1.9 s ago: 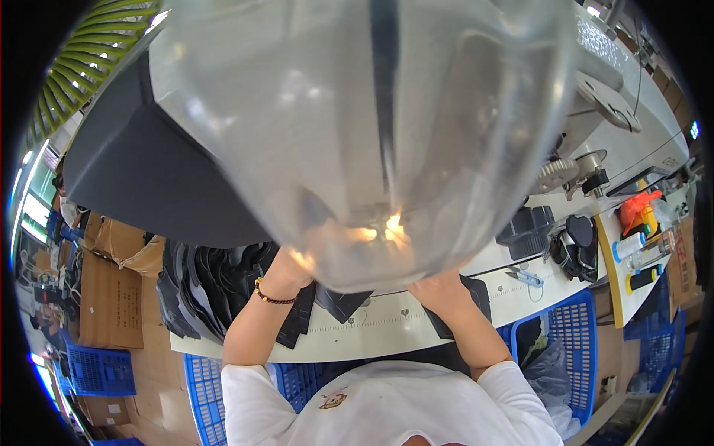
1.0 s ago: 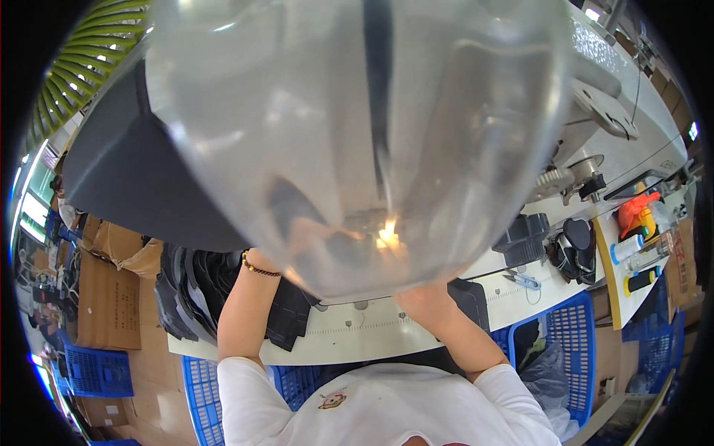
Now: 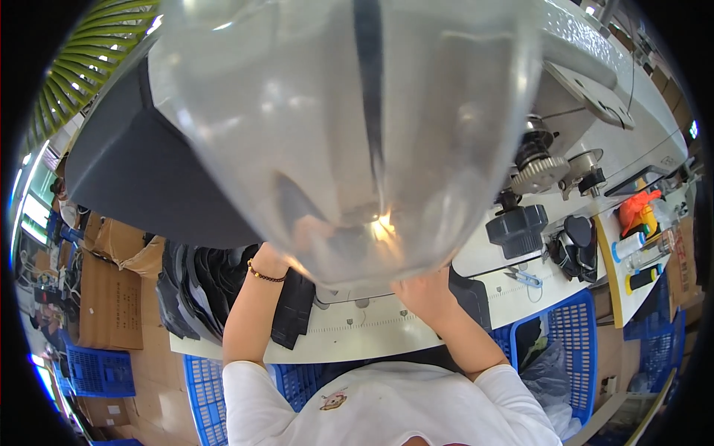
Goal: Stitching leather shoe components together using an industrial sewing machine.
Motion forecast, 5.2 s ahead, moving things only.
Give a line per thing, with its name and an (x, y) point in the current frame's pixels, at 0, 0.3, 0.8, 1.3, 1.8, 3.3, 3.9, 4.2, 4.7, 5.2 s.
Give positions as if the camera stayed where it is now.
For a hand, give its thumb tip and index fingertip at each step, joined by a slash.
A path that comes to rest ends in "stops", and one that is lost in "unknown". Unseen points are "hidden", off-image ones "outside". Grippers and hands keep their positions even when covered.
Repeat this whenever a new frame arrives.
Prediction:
black leather shoe upper: (338, 245) (343, 246) (343, 241) (335, 233) (334, 231) (281, 275) stops
black leather shoe upper: (469, 295) (469, 295) (469, 295) (469, 295) (469, 295) (469, 295) (424, 280) (373, 342) (332, 325) (337, 297)
left hand: (303, 228)/(336, 209) (334, 238)/(336, 210) (345, 248)/(336, 223) (337, 236)/(323, 214) (315, 211)/(302, 190) (277, 276)/(258, 254) (417, 303)/(418, 284) (388, 277)/(417, 268) (356, 288)/(362, 268) (355, 237)/(357, 234)
right hand: (390, 259)/(387, 245) (391, 255)/(388, 240) (389, 280)/(392, 271) (393, 275)/(395, 266) (394, 251)/(390, 239) (430, 245)/(443, 225) (457, 232)/(476, 213) (421, 361)/(433, 330) (376, 319)/(368, 308) (364, 294)/(356, 284)

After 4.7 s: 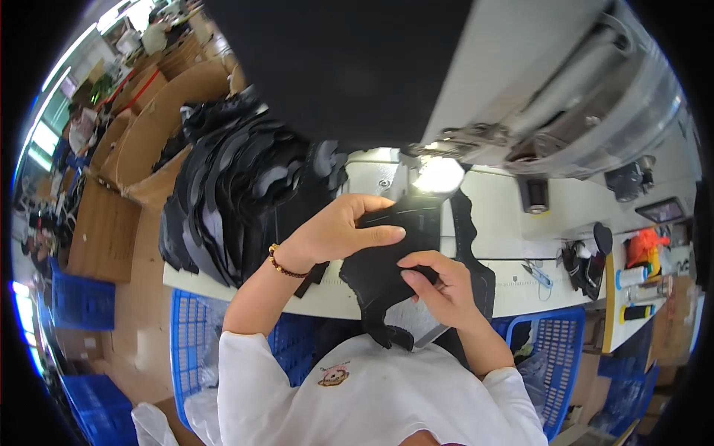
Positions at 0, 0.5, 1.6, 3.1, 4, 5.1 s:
black leather shoe upper: (388, 265) (392, 238) (387, 239) (397, 226) (443, 223) (444, 214)
left hand: (400, 238)/(406, 221) (405, 188)/(405, 187) (386, 208)/(385, 178) (373, 182)/(379, 164) (399, 211)/(396, 206) (381, 196)/(381, 197)
right hand: (410, 276)/(404, 263) (407, 247)/(399, 235) (397, 258)/(391, 243) (397, 225)/(393, 210) (444, 218)/(439, 210) (451, 206)/(451, 200)

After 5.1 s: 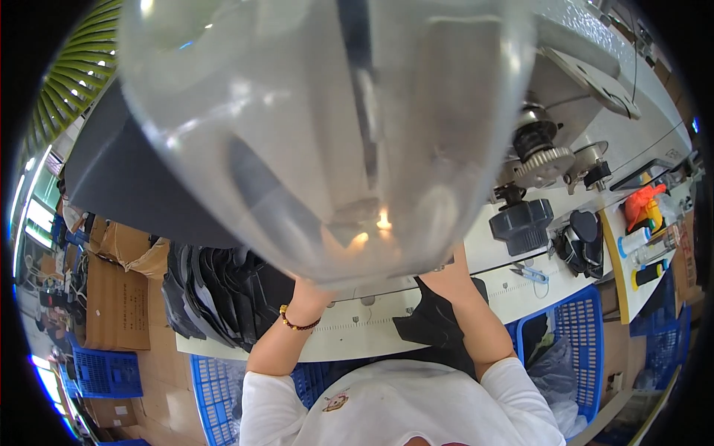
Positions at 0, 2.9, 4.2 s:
black leather shoe upper: (390, 259) (384, 255) (365, 281)
left hand: (346, 242)/(346, 243) (326, 209)/(325, 207) (355, 241)/(359, 223)
right hand: (401, 244)/(401, 238) (403, 245)/(397, 219) (405, 269)/(399, 258)

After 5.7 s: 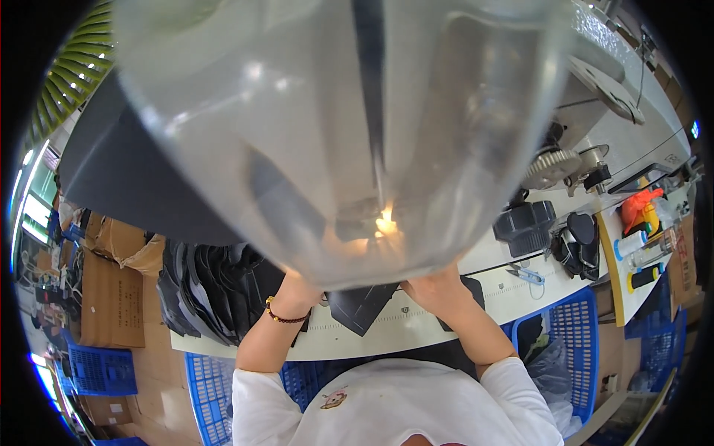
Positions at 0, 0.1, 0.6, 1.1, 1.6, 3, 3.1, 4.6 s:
black leather shoe upper: (363, 273) (361, 272) (355, 266) (345, 256) (339, 251) (340, 242) (340, 243) (342, 230)
left hand: (350, 252)/(352, 232) (351, 251)/(358, 235) (347, 240)/(352, 226) (341, 243)/(347, 224) (329, 234)/(335, 208) (324, 231)/(328, 193) (326, 231)/(329, 195) (335, 226)/(328, 209)
right hand: (401, 264)/(395, 255) (401, 262)/(398, 255) (402, 262)/(399, 253) (399, 258)/(399, 252) (397, 260)/(398, 254) (391, 251)/(390, 230) (392, 250)/(390, 230) (391, 256)/(394, 247)

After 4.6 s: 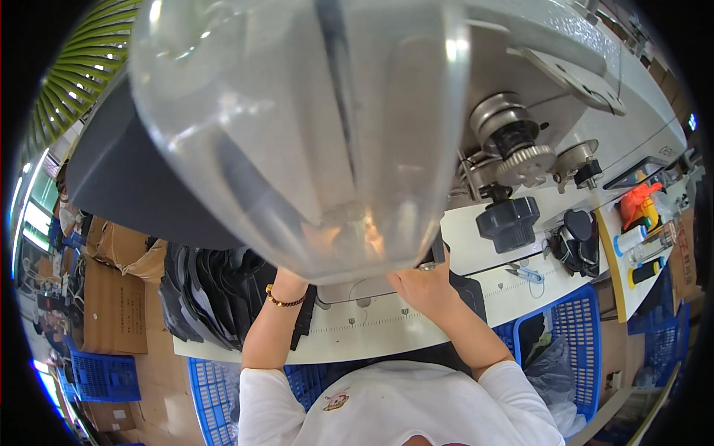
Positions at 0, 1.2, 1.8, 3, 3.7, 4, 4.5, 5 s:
black leather shoe upper: (338, 234) hidden (276, 279) (296, 316) stops
black leather shoe upper: (467, 291) (467, 291) (442, 271) (359, 314) (341, 297) (337, 294) (341, 284) (354, 279)
left hand: (332, 230)/(324, 213) (290, 193)/(299, 175) (253, 270)/(237, 245) (373, 276)/(368, 285) (356, 241)/(345, 258) (347, 237)/(351, 237) (337, 235)/(340, 227) (342, 226)/(347, 215)
right hand: (388, 259)/(389, 249) (384, 257)/(379, 230) (427, 202)/(433, 187) (396, 315)/(379, 305) (372, 293)/(357, 279) (368, 289)/(354, 277) (388, 295)/(389, 266) outside

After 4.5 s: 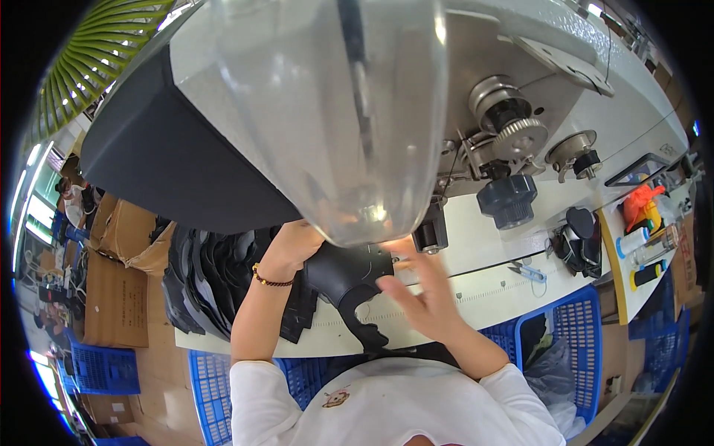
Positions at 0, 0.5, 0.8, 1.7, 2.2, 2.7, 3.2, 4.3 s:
black leather shoe upper: (344, 274) (354, 267) (354, 268) (342, 283) (336, 275) (338, 267) (349, 267) (380, 256)
left hand: (340, 228)/(343, 220) (346, 218)/(350, 207) (342, 225)/(350, 225) (358, 247)/(347, 223) (343, 238)/(346, 210) (325, 215)/(332, 204) (331, 242)/(334, 212) (356, 250)/(359, 249)
right hand: (390, 285)/(391, 256) outside outside (369, 290)/(358, 310) (364, 273)/(355, 294) (361, 253)/(355, 261) (362, 261)/(359, 262) (395, 251)/(399, 245)

